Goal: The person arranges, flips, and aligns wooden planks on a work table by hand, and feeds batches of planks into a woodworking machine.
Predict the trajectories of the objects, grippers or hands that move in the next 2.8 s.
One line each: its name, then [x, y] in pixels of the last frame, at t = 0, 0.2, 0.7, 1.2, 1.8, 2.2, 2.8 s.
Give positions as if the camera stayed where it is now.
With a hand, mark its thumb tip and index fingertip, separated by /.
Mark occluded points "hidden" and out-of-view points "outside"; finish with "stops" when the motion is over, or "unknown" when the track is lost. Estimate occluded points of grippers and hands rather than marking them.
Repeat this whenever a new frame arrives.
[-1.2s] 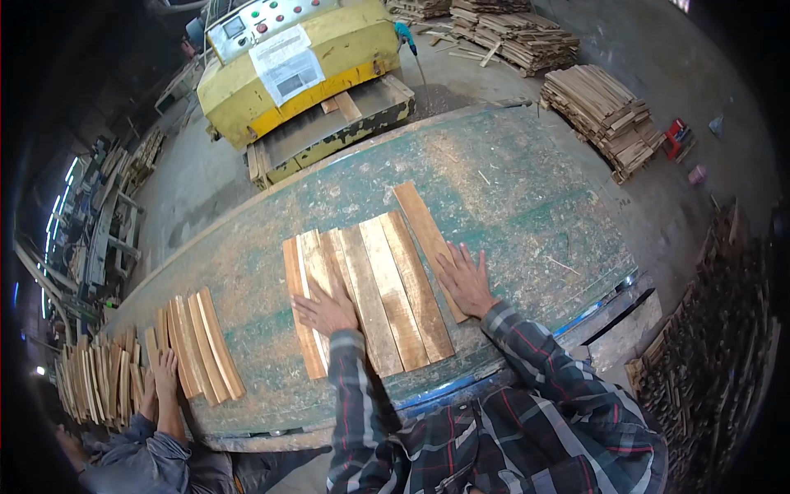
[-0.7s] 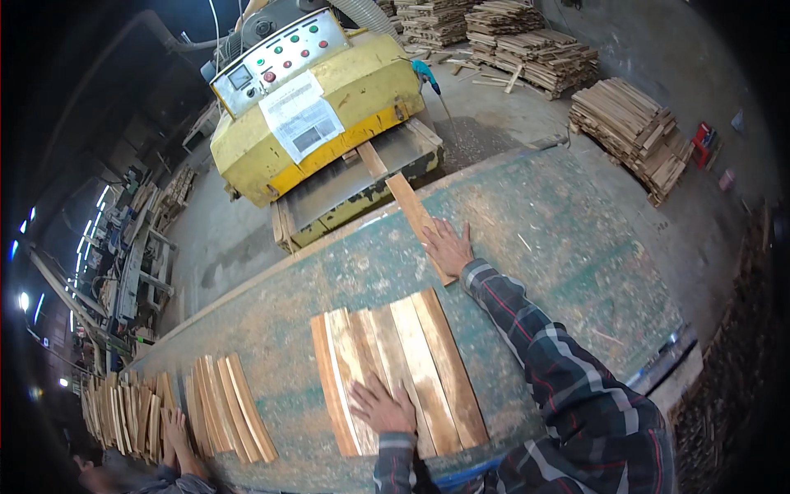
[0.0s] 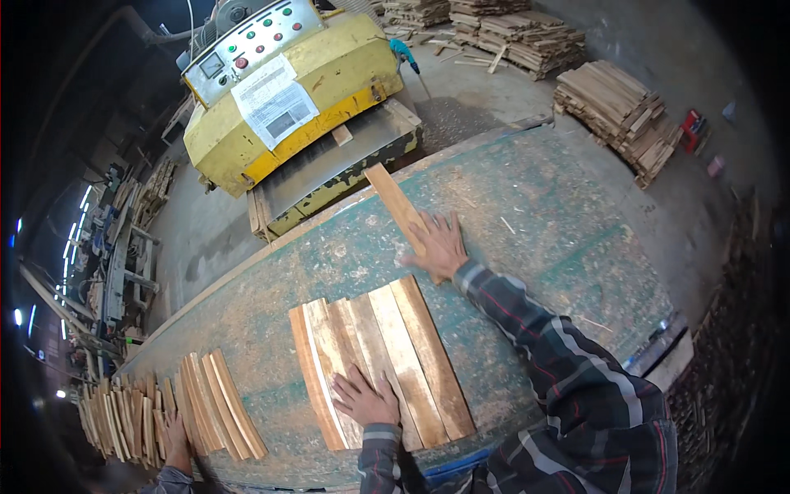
single reddish wooden plank: [405, 221] [438, 259] [467, 321] [487, 318] [459, 343] [459, 340] [408, 183]
batch of pale and brown wooden planks: [377, 364] [378, 363] [383, 359] [379, 359] [377, 369] [380, 367] [349, 214]
right hand: [406, 254]/[412, 225] [446, 299]/[453, 265] [488, 350]/[495, 326] [502, 352]/[513, 327] [467, 395]/[481, 365] [432, 443]/[433, 398] [396, 260]/[388, 215]

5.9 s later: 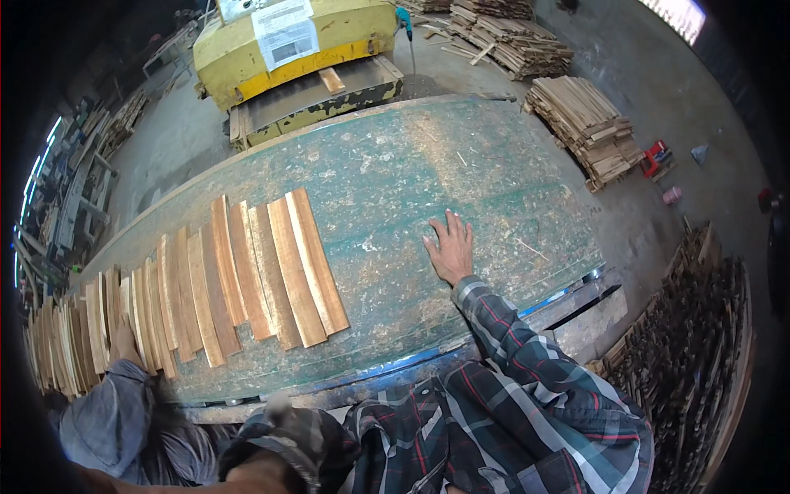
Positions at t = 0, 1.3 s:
batch of uneven brown wooden planks: [259, 275] [329, 238]
right hand: [427, 240]/[433, 222] [406, 271]/[410, 243]

